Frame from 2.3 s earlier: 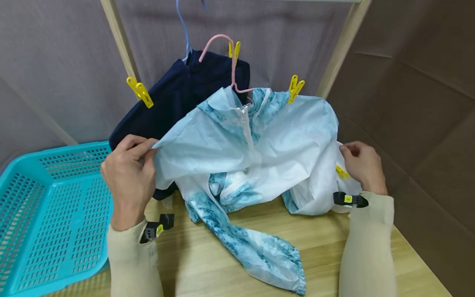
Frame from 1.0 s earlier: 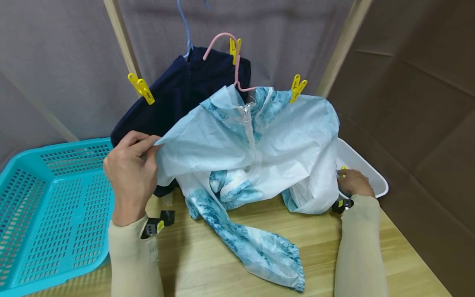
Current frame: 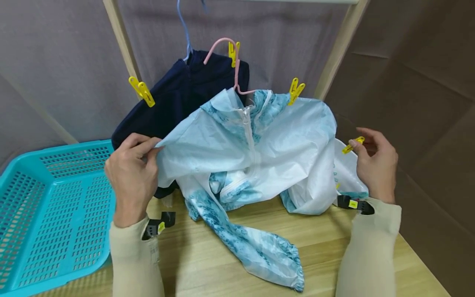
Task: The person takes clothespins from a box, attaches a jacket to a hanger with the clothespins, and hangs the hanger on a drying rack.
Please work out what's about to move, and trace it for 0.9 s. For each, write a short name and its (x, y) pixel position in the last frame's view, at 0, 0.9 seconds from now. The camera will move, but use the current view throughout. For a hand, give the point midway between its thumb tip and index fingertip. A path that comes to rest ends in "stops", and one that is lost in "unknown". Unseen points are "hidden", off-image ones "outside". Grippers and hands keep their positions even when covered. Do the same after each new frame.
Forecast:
yellow clothespin: (353, 145) (194, 117)
right hand: (361, 137) (193, 112)

